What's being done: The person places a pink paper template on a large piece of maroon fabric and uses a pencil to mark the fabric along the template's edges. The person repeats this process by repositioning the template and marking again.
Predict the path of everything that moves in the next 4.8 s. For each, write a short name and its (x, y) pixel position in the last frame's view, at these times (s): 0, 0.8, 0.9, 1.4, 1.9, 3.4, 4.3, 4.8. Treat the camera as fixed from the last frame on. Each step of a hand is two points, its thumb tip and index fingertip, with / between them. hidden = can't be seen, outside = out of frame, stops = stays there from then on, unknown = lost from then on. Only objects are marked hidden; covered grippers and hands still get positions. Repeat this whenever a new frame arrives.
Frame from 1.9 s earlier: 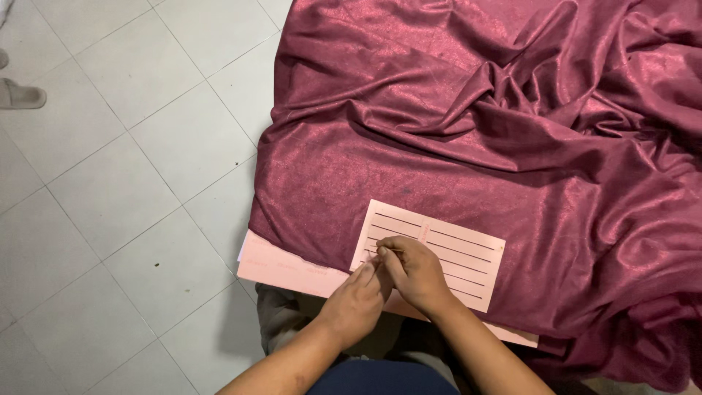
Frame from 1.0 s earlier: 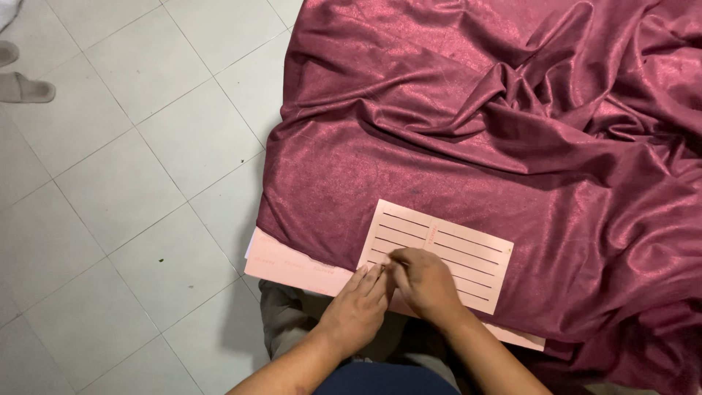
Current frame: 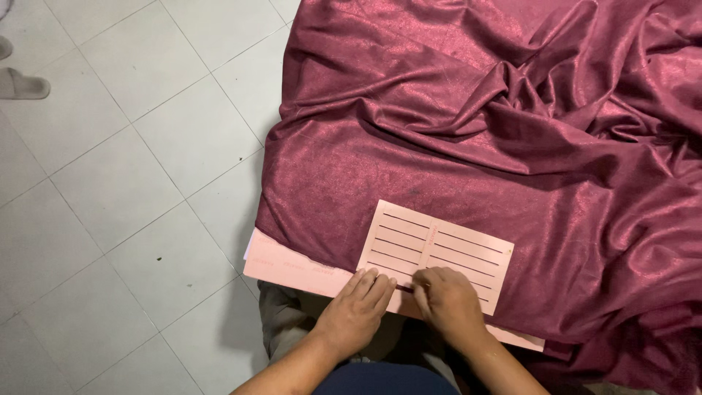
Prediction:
thin short pencil: (444, 276) (464, 268) (465, 266) (470, 266) (456, 263) (497, 287) (455, 268) (499, 291)
left hand: (378, 312)/(388, 281) (385, 287)/(409, 268) (390, 279)/(420, 259) (389, 272)/(416, 257) (387, 268)/(418, 259) (399, 274)/(416, 259) stops
right hand: (414, 286)/(413, 277) (467, 270)/(458, 263) (468, 269)/(460, 261) (464, 269)/(467, 262) (448, 265)/(446, 261) (486, 286)/(485, 279) (451, 272)/(449, 267) (492, 291)/(489, 284)

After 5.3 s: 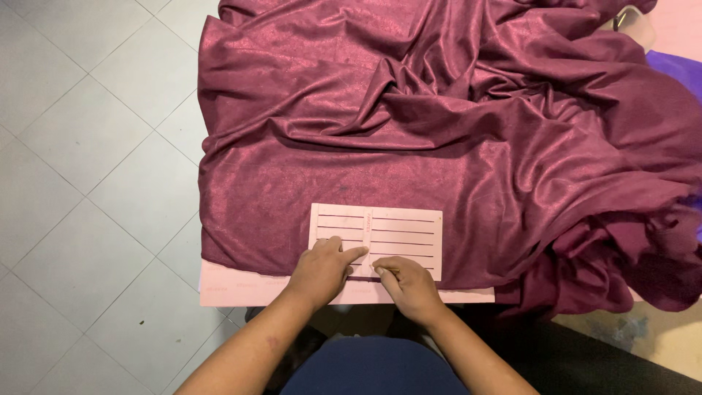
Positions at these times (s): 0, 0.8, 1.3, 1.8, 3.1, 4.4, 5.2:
pink slotted paper template: (375, 241) (375, 241) (375, 241) (375, 241) (250, 261) (458, 174) (451, 182)
thin short pencil: (387, 268) (387, 266) (385, 270) (466, 262) (453, 281) (524, 215) (524, 227)
left hand: (352, 268)/(364, 250) (353, 269)/(365, 251) (350, 270)/(365, 251) (350, 269)/(358, 246) (182, 275)/(194, 269) (303, 254)/(291, 223) (347, 286)/(343, 253)
right hand: (381, 271)/(377, 266) (384, 271)/(381, 266) (384, 277)/(381, 270) (456, 261)/(446, 263) (453, 285)/(458, 264) (502, 214)/(502, 214) (498, 223)/(496, 224)

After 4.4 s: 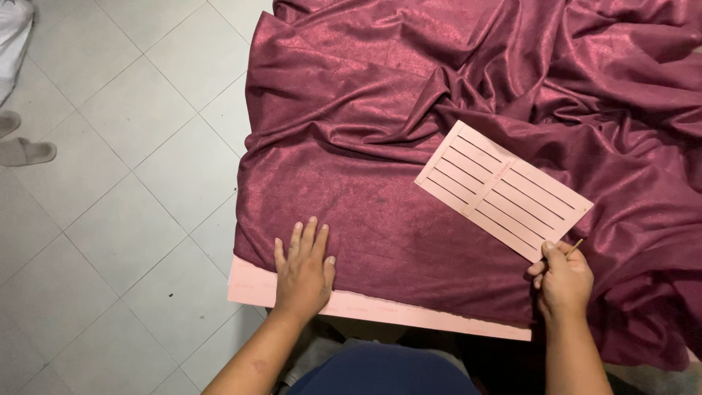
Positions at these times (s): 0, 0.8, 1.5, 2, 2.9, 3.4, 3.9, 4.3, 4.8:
pink slotted paper template: (503, 193) (495, 201) (437, 201) (417, 211) (511, 181) (516, 186) (497, 248) (498, 241) (485, 238)
thin short pencil: (574, 247) (573, 261) (529, 233) (500, 232) (568, 244) (572, 245) (511, 323) (553, 320) (560, 289)
large maroon fabric: (477, 146) (477, 146) (477, 146) (477, 146) (477, 146) (456, 145) (477, 132) (489, 127) (491, 131)
left hand: (332, 260)/(324, 226) (373, 298)/(372, 263) (376, 296)/(376, 259) (378, 295)/(377, 258) (357, 299)/(359, 282) (270, 242)/(232, 230) (270, 233)/(256, 212) (243, 231)/(226, 220) (316, 258)/(306, 265)
right hand: (548, 242)/(548, 242) (543, 252)/(540, 252) (503, 240)/(501, 235) (480, 240)/(482, 243) (543, 243)/(553, 242) (549, 247)/(555, 247) (493, 317)/(498, 315) (520, 311)/(521, 308) (532, 288)/(530, 286)

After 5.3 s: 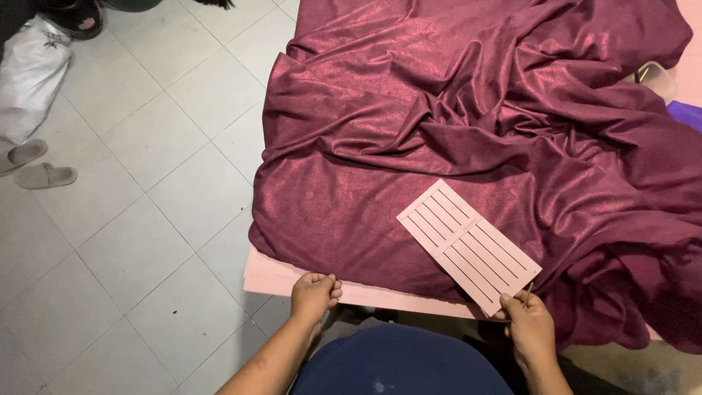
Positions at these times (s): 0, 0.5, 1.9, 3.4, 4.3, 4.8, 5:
pink slotted paper template: (467, 247) (472, 256) (536, 238) (530, 218) (530, 218) (519, 220) (467, 218)
thin short pencil: (528, 294) (530, 309) (604, 292) (457, 308) (524, 317) (546, 283) (493, 278)
left hand: (335, 272)/(334, 278) (342, 283)/(348, 264) (323, 260)/(325, 249) (296, 249)/(298, 242) (297, 248)/(298, 240) (301, 256)/(299, 246) (294, 252)/(288, 246)
right hand: (503, 292)/(502, 291) (506, 305)/(506, 305) (574, 286)/(573, 288) (446, 304)/(440, 300) (502, 298)/(483, 298) (521, 278)/(517, 281) (473, 280)/(470, 285)

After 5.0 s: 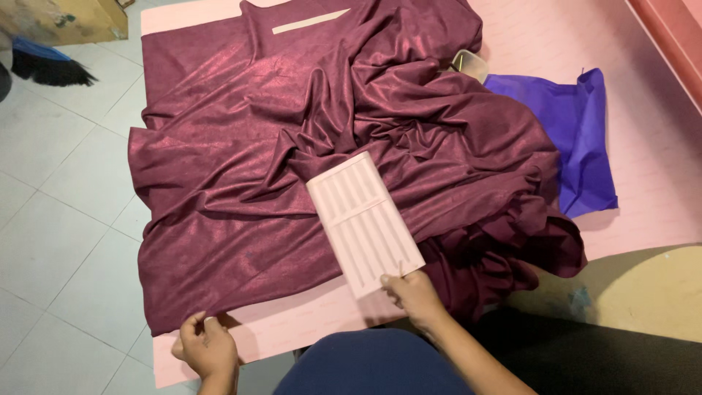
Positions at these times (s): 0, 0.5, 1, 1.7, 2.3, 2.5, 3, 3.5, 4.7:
pink slotted paper template: (364, 224) (299, 282) (274, 280) (268, 321) (167, 270) (173, 322) (224, 329) (222, 323) (411, 200)
thin short pencil: (400, 270) (361, 293) (462, 267) (476, 235) (537, 155) (523, 228) (485, 277) (490, 295) hidden
large maroon fabric: (331, 160) (332, 160) (333, 157) (347, 152) (349, 134) (356, 145) (348, 177) (348, 180) (351, 185)
left hand: (210, 317)/(203, 312) (254, 286)/(244, 282) (225, 284)/(223, 277) (213, 312)/(208, 302) (106, 285)/(74, 271) (117, 330)/(84, 314) (167, 346)/(141, 340) (157, 354)/(133, 356) (174, 352)/(168, 358)
right hand: (384, 278)/(384, 284) (353, 306)/(349, 294) (457, 266)/(473, 259) (462, 235)/(465, 229) (505, 149)/(508, 155) (495, 228)/(500, 238) (462, 277)/(475, 293) (468, 286)/(492, 290) (429, 258)/(432, 257)

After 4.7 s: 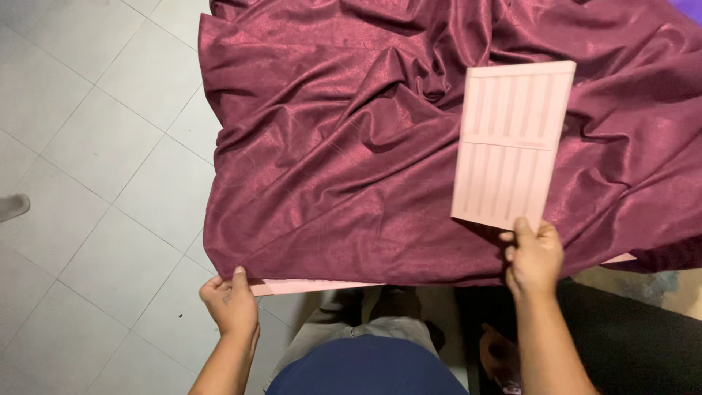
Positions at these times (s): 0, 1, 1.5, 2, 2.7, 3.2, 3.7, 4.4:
pink slotted paper template: (512, 147) (507, 148) (507, 115) (491, 116) (482, 111) (562, 144) (466, 169) (502, 204)
thin short pencil: hidden (582, 204) (581, 188) (555, 179) (617, 196) (670, 210) (552, 218) (597, 231)
large maroon fabric: (444, 118) (435, 120) (434, 121) (430, 127) (458, 129) (457, 114) (459, 120) (470, 108)
left hand: (239, 267)/(232, 271) (309, 170)/(304, 169) (299, 162)/(288, 140) (350, 159)/(334, 154) (341, 280)/(302, 237) (251, 265)/(246, 263) (196, 298)/(185, 279) (314, 143)/(294, 120)
right hand: (521, 218)/(523, 217) (555, 198)/(557, 196) (554, 179)/(555, 180) (528, 178)/(529, 176) (550, 166)/(540, 164) (635, 201)/(635, 201) (531, 218)/(526, 219) (576, 230)/(572, 229)

